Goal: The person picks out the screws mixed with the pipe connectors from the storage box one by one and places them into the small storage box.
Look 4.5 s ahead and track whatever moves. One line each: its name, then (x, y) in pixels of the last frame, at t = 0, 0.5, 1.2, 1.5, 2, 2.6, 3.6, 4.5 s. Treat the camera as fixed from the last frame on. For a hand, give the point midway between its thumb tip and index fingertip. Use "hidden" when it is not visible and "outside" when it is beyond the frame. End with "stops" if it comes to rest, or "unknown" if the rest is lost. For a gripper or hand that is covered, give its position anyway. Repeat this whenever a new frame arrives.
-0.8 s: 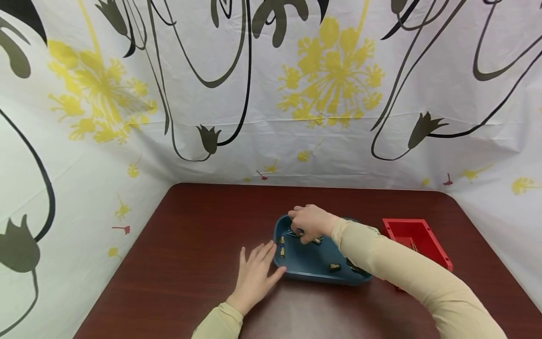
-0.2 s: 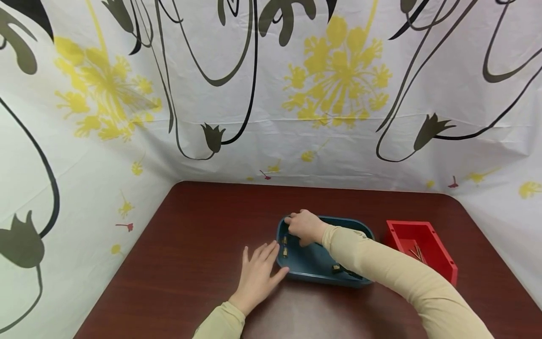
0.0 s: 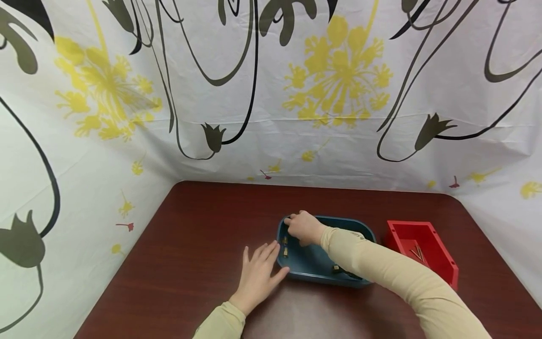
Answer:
right hand: (303, 239) (301, 237) (297, 244) (298, 246) (298, 247) (308, 245) (384, 227) unknown

